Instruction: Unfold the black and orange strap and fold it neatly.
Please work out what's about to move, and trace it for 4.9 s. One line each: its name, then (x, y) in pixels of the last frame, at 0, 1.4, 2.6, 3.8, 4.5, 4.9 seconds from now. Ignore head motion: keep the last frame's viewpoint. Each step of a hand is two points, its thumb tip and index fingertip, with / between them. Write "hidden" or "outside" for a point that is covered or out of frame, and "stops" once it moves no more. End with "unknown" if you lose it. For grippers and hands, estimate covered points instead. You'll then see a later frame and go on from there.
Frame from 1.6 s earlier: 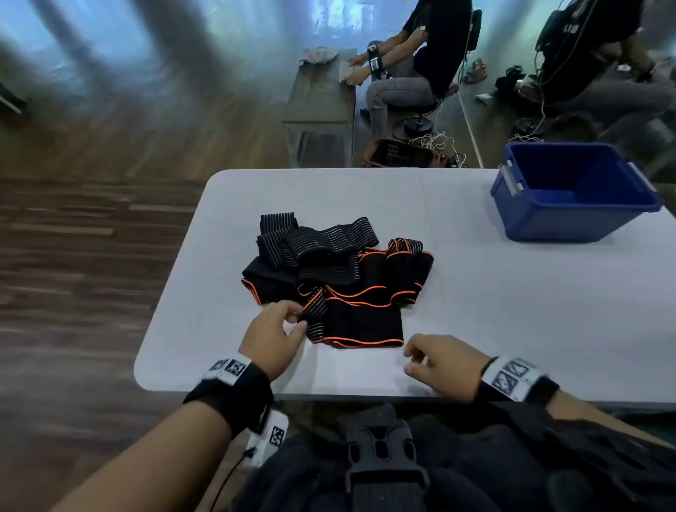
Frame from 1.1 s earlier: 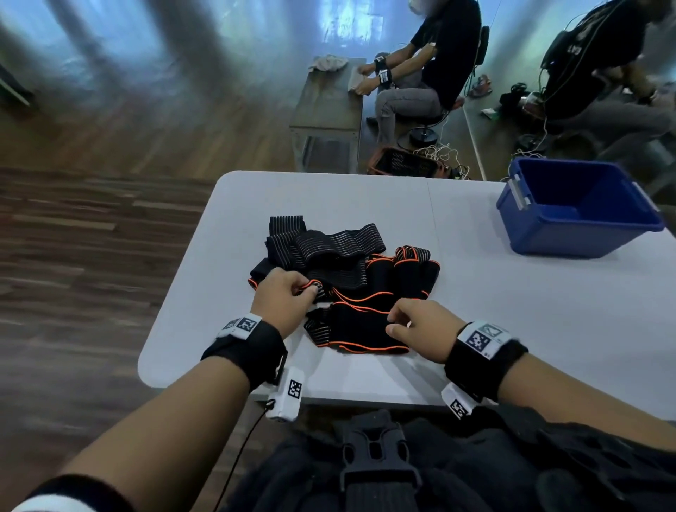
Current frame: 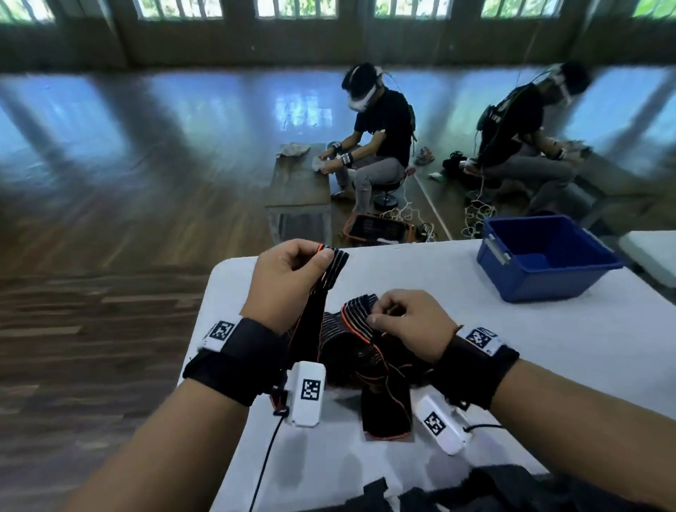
black and orange strap: (364, 354) (624, 250) (614, 268) (488, 351) (493, 336) (491, 338)
left hand: (326, 252)/(327, 257) (602, 185)/(606, 182) (602, 239)/(612, 228) (461, 314)/(464, 291) (455, 320)/(458, 308) (520, 427)/(500, 382)
right hand: (369, 320)/(378, 323) (621, 195)/(632, 172) (626, 228)/(639, 217) (529, 398)/(520, 382) (522, 399)/(522, 379) (540, 420)/(521, 388)

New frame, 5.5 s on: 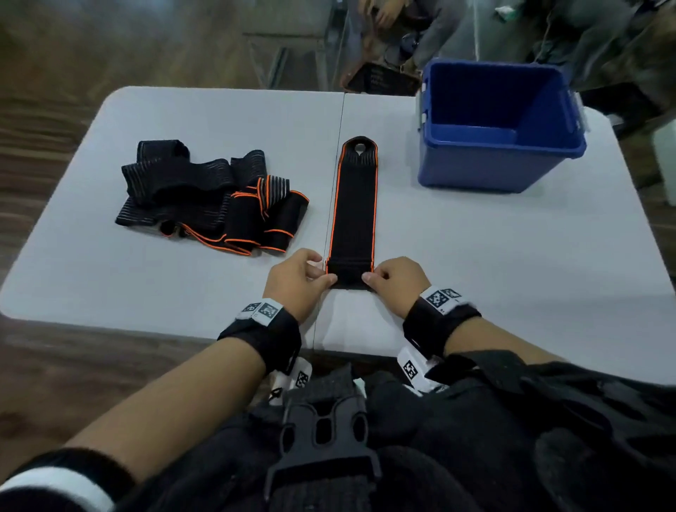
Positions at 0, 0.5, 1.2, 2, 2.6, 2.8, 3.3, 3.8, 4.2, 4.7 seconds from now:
black and orange strap: (355, 214) (355, 214) (356, 211) (364, 232) (365, 226) (365, 227) (362, 239) stops
left hand: (333, 275)/(322, 262) (336, 272)/(335, 262) (334, 274)/(328, 247) (342, 272)/(334, 262) (342, 273)/(345, 254) (342, 264)/(342, 266) (347, 268)/(331, 267) (346, 285)/(347, 247) (356, 251)/(338, 263) (358, 238)/(354, 226)
right hand: (366, 272)/(385, 292) (367, 271)/(371, 262) (367, 274)/(370, 258) (378, 277)/(375, 265) (371, 276)/(373, 276) (372, 262)/(385, 284) (374, 260)/(391, 272) (376, 292)/(385, 261) (388, 253)/(393, 274) (381, 227)/(376, 233)

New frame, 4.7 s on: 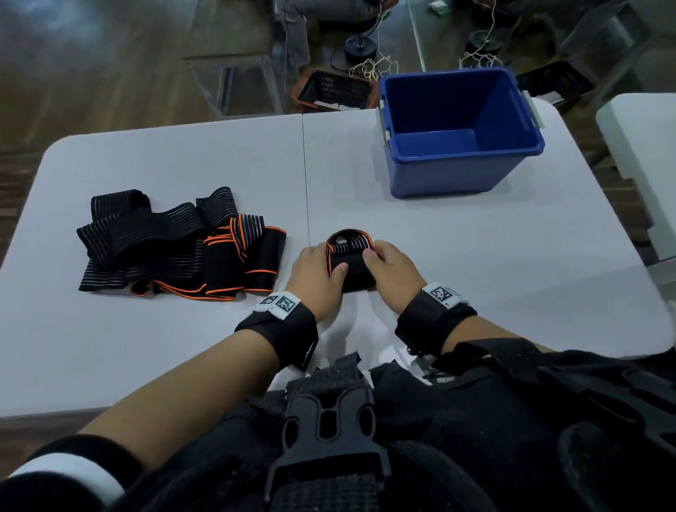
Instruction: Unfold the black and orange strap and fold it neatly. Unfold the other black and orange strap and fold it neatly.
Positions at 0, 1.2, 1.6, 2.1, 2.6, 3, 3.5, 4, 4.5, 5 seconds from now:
black and orange strap: (351, 262) (397, 237) (430, 226) stops
black and orange strap: (228, 257) (228, 257) (228, 257) (228, 257) (234, 256) (227, 257) (258, 236) (271, 233) (194, 118) outside
left hand: (342, 265)/(336, 253) (381, 252)/(375, 245) (411, 253)/(408, 242) (274, 279)/(269, 268) (181, 302)/(180, 296) (160, 290)/(160, 287) (253, 234)/(247, 228) (256, 225)/(264, 222) outside outside
right hand: (364, 251)/(360, 257) (429, 263)/(418, 244) (475, 241)/(473, 222) (326, 252)/(320, 249) (235, 232)/(252, 211) (246, 219)/(247, 212) (273, 208)/(276, 194) (286, 211)/(294, 200) outside outside

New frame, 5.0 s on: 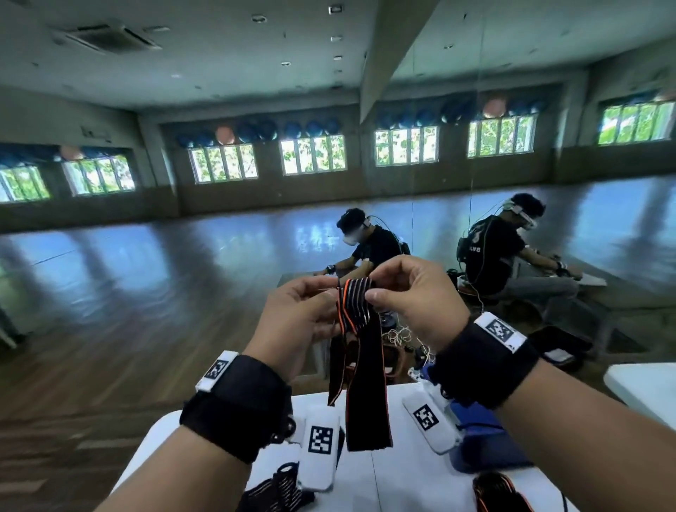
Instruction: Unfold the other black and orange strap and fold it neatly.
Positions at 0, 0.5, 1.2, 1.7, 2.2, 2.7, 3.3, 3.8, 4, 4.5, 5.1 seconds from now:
black and orange strap: (362, 364) (397, 394) (408, 383) (406, 395) (411, 425) (409, 478) outside outside outside outside outside
left hand: (337, 294)/(336, 286) (371, 301)/(369, 287) (380, 303)/(380, 286) (381, 348)/(378, 336) (402, 376)/(401, 333) (390, 401)/(387, 369) (378, 496)/(387, 465) (388, 498)/(394, 479) outside outside outside
right hand: (370, 297)/(374, 283) (385, 303)/(394, 291) (413, 333)/(421, 314) (418, 328)/(425, 321) (422, 381)/(417, 361) outside outside outside outside outside outside

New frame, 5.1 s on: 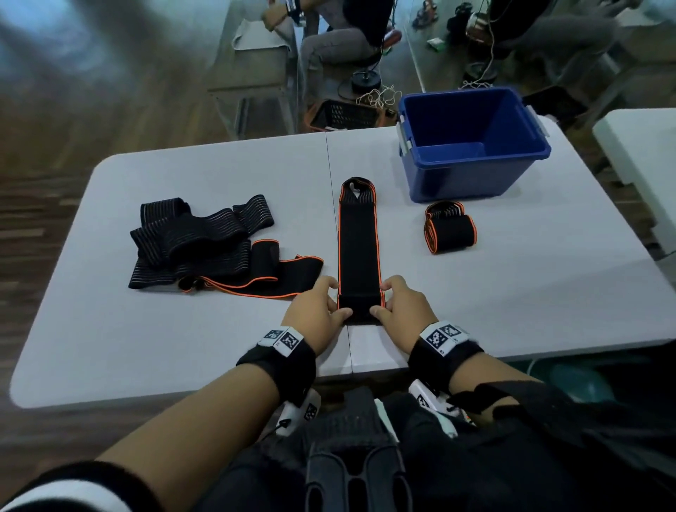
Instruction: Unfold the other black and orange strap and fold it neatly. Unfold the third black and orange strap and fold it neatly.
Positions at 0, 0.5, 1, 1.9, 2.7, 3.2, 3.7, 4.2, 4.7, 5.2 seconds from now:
black and orange strap: (359, 251) (358, 252) (358, 246) (356, 255) (359, 259) (358, 269) (361, 265) (362, 253) (373, 244) (390, 224)
left hand: (349, 307)/(338, 286) (353, 303)/(349, 288) (347, 314)/(346, 290) (341, 296)/(336, 280) (344, 286)/(336, 304) (345, 294)/(339, 285) (342, 298)/(343, 273) (345, 263)/(341, 278) (354, 248)/(348, 254) (370, 244)/(366, 237)
right hand: (374, 305)/(381, 287) (372, 306)/(375, 298) (380, 304)/(377, 289) (369, 316)/(374, 284) (375, 277)/(389, 304) (383, 285)/(385, 284) (378, 304)/(378, 280) (377, 263)/(390, 287) (388, 254)/(397, 259) (415, 249)/(420, 239)

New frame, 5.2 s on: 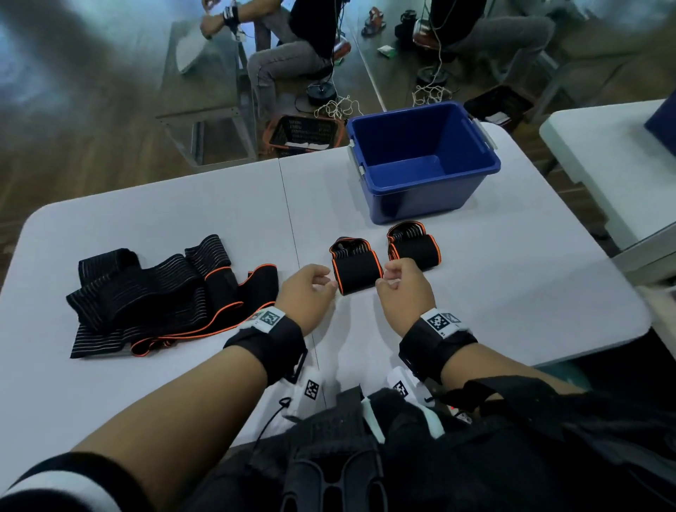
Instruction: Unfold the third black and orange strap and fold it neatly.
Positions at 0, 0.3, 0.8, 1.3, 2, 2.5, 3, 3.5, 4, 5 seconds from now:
black and orange strap: (226, 306) (219, 289) (275, 277) (274, 284) (286, 326) (295, 326) (268, 334) (246, 257) (237, 235) (260, 234)
left hand: (333, 279)/(328, 271) (286, 304)/(281, 275) (269, 308)/(252, 267) (272, 313)/(249, 260) (263, 284)/(256, 267) (281, 316)/(273, 277) (231, 256)/(232, 242) (166, 175)/(149, 151) (200, 185)/(166, 136) (164, 166)/(158, 126)
right hand: (380, 279)/(384, 267) (349, 284)/(345, 275) (285, 279)/(293, 266) (276, 273)/(282, 266) (323, 297)/(328, 284) (322, 320)/(320, 289) (289, 295)/(285, 279) (223, 186)/(209, 169) (224, 154)/(213, 134) (225, 102)/(244, 82)

